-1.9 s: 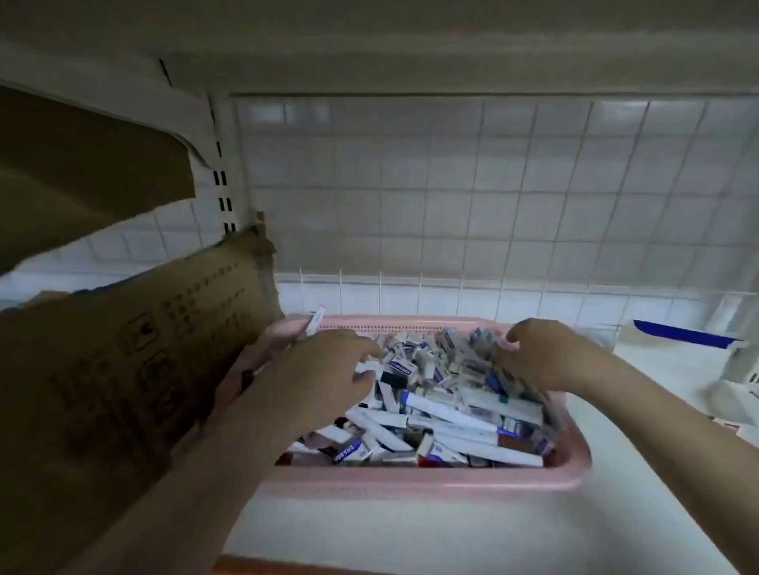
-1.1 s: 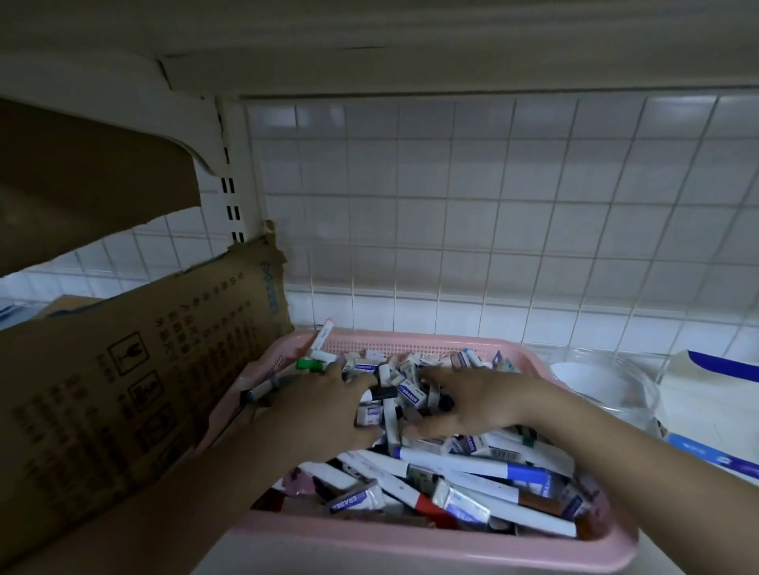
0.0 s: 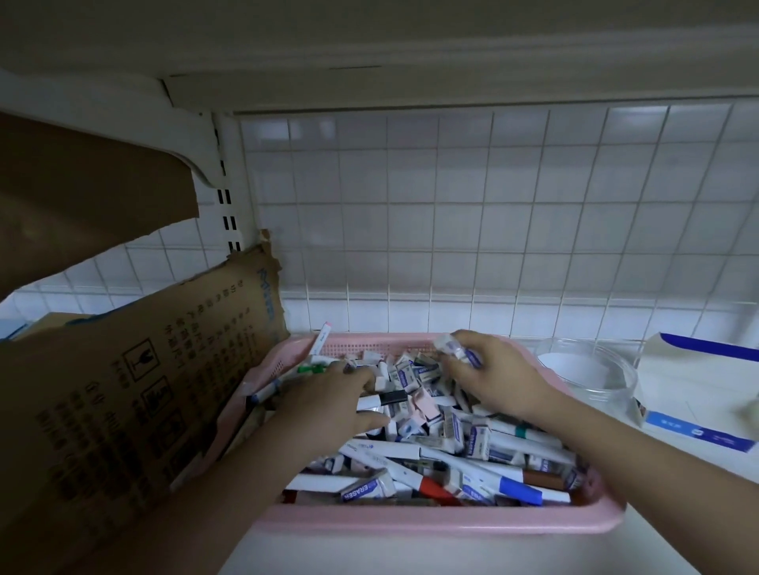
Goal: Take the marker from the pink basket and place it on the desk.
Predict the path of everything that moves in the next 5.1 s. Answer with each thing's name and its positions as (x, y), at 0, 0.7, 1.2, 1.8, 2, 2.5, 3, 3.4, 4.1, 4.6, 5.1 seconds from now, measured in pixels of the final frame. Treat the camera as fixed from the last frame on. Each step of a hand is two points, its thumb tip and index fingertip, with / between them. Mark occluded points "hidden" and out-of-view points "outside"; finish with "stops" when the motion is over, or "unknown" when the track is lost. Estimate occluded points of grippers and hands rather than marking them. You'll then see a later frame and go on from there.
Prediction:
white marker with black cap: (382, 400) (364, 338) (724, 394) (733, 480) (707, 484) (710, 511) outside (748, 480) (713, 486) outside outside
white marker with light blue cap: hidden (461, 356) outside outside outside outside outside outside outside outside hidden
handful of blue and white erasers: (458, 351) (473, 316) outside outside outside stops
left hand: (391, 415)/(375, 384) (361, 342)/(356, 354) (726, 402)/(717, 430) (735, 485)/(742, 484) (706, 490)/(708, 497) outside/(707, 538) (756, 481)/outside outside (699, 479)/(712, 508) outside outside
right hand: (442, 355)/(438, 361) (455, 320)/(449, 324) (753, 409)/outside outside outside (752, 488)/outside outside outside outside outside unknown

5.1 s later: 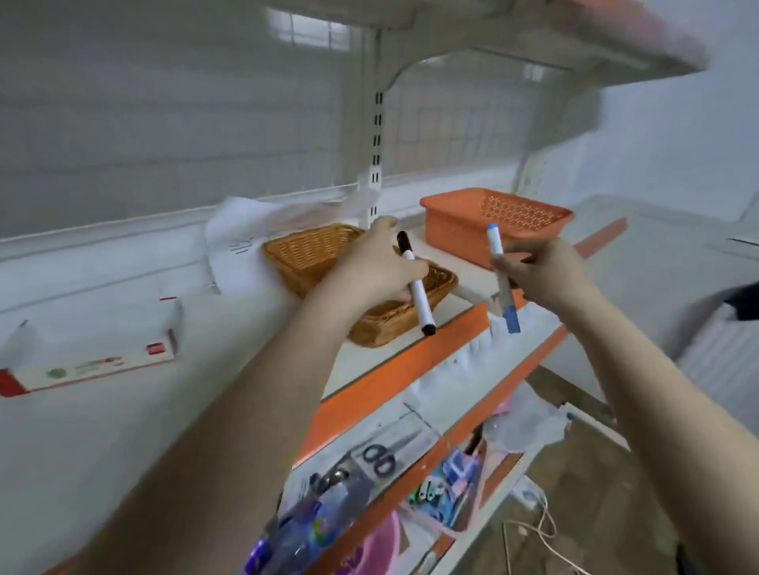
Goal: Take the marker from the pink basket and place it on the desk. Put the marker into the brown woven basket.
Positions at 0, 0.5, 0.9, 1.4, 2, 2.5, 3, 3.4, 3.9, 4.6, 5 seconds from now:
white marker with black cap: (416, 285) (426, 265) (416, 289) (423, 283) (423, 283) hidden hidden hidden hidden hidden hidden
white marker with light blue cap: (503, 279) (466, 258) (444, 269) (440, 279) (476, 276) hidden hidden hidden hidden hidden hidden
left hand: (420, 265)/(403, 218) (424, 251)/(418, 250) (402, 260)/(390, 259) (417, 265)/(408, 269) (160, 429)/(139, 414) unknown
right hand: (492, 250)/(488, 250) (453, 242)/(460, 253) (419, 265)/(433, 270) (417, 281)/(411, 276) (317, 290)/(294, 281) unknown

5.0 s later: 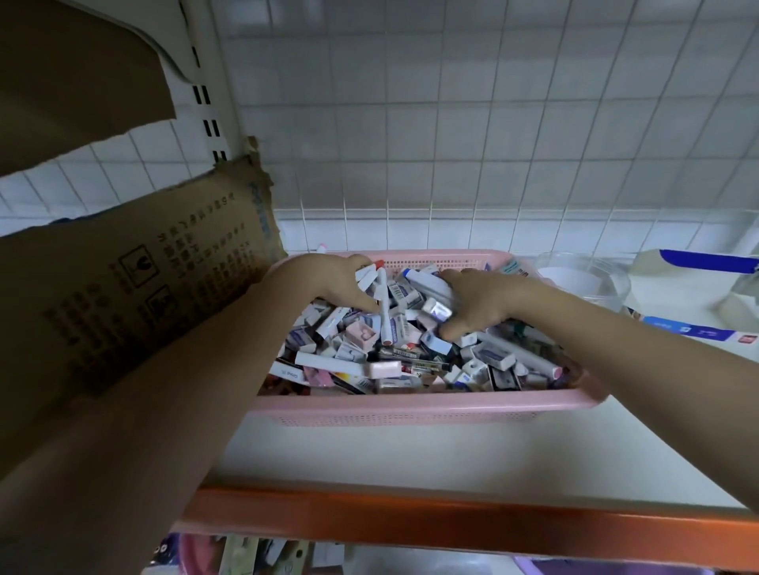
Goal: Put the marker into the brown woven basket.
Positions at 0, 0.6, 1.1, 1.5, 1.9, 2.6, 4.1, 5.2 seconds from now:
white marker with red cap: (369, 275) (360, 222) (404, 196) (674, 234) outside (679, 356) outside outside
white marker with green cap: hidden (372, 263) (432, 250) (733, 308) outside (717, 389) outside (690, 413)
white marker with black band: hidden (366, 257) (423, 252) (709, 309) outside (707, 390) outside (685, 351)
bunch of blue, brown and teal capped markers: (433, 290) (461, 231) (575, 203) outside outside (726, 361) outside outside
left hand: (378, 306)/(369, 257) (363, 254)/(355, 264) (412, 242)/(422, 232) (655, 289)/(682, 280) outside (659, 396)/(667, 375) (757, 386)/outside (661, 357)/(652, 365)
right hand: (437, 337)/(440, 288) (440, 266)/(459, 263) (519, 206)/(540, 223) outside outside (693, 398)/(681, 388) outside outside

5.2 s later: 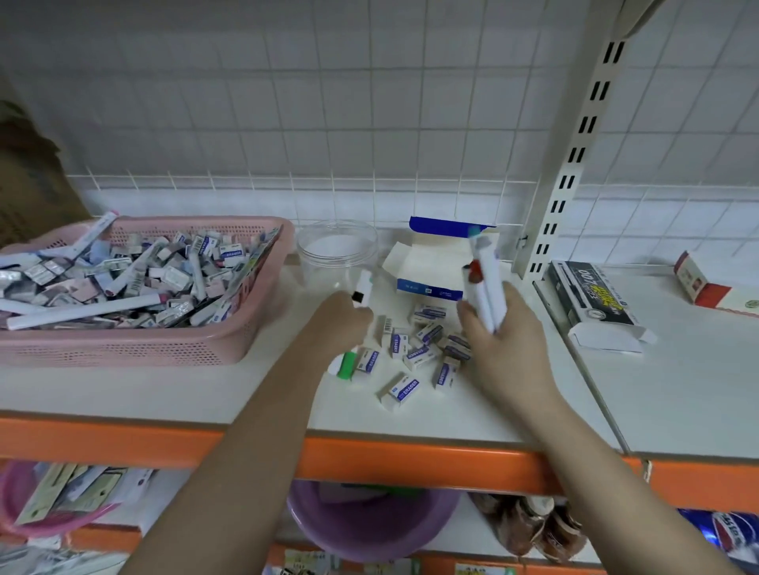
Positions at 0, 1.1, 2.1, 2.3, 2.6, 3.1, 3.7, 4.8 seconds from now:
white marker with red cap: (480, 294) (547, 331) outside outside outside outside hidden hidden
white marker with green cap: (350, 356) (308, 345) (688, 297) outside outside outside outside hidden
white marker with black band: (357, 302) (312, 349) (717, 286) outside outside outside outside hidden
bunch of blue, brown and teal capped markers: (490, 282) (556, 321) outside outside outside outside outside hidden
left hand: (365, 310)/(365, 319) (429, 307)/(421, 282) (733, 318)/(720, 360) outside outside outside outside outside
right hand: (461, 303)/(467, 304) (516, 306)/(524, 318) (722, 306)/(682, 334) outside outside outside outside outside

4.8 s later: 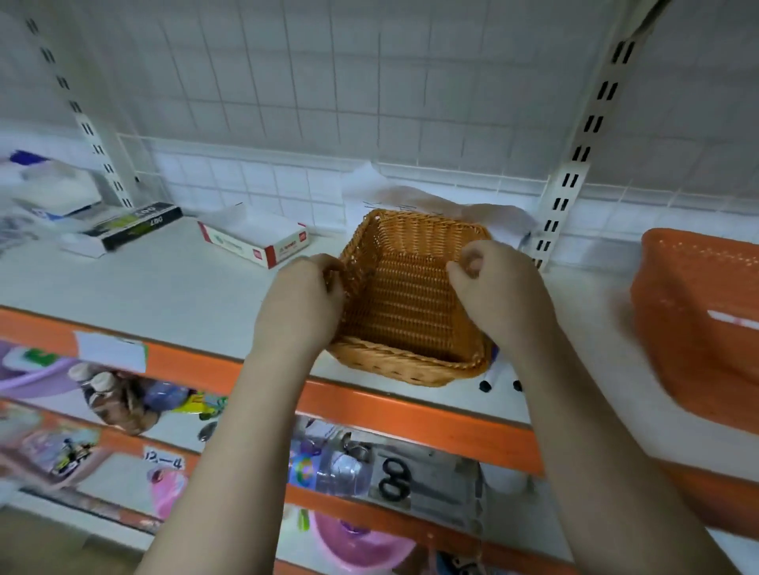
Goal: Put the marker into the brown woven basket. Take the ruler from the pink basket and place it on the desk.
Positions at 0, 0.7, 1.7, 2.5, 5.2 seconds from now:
left hand: (332, 269)/(342, 257) outside outside outside outside
right hand: (450, 255)/(457, 249) outside/(6, 213) outside outside outside

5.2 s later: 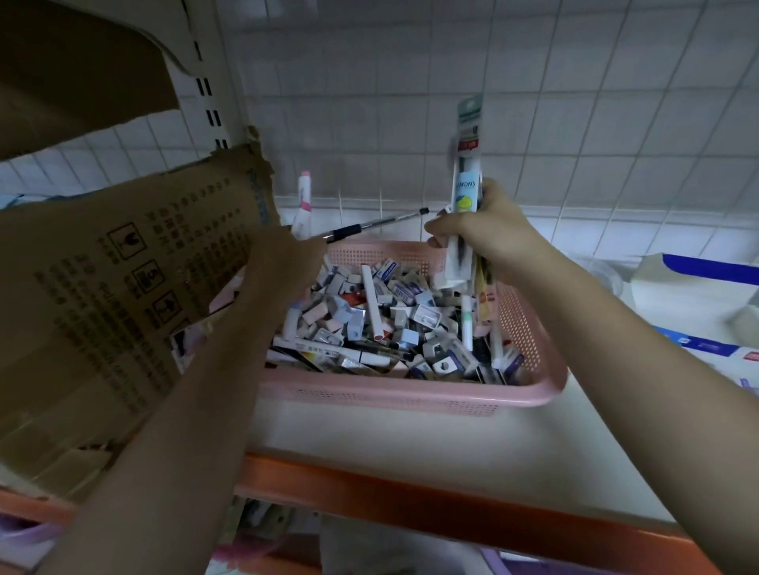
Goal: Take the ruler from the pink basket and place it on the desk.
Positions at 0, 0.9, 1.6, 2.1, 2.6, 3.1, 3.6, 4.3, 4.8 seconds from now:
bunch of long packaged stationery: (466, 219) outside outside outside outside outside (738, 353) outside outside
bunch of pink and white markers: (301, 219) (682, 375) (661, 397) (681, 371) (666, 352) (665, 376) (652, 373) (587, 369) outside
black and clear pen: (370, 225) outside outside (736, 470) (672, 489) (651, 418) (655, 420) (574, 379) outside
left hand: (322, 240)/(316, 248) (734, 371)/(747, 380) (713, 397)/(714, 396) (735, 411)/(675, 382) (682, 377)/(672, 381) (691, 411)/(664, 401) (690, 416)/(670, 407) (631, 410)/(572, 378) outside
right hand: (425, 228)/(449, 201) outside outside outside outside outside (736, 390)/(752, 375) (731, 340)/(746, 350) outside

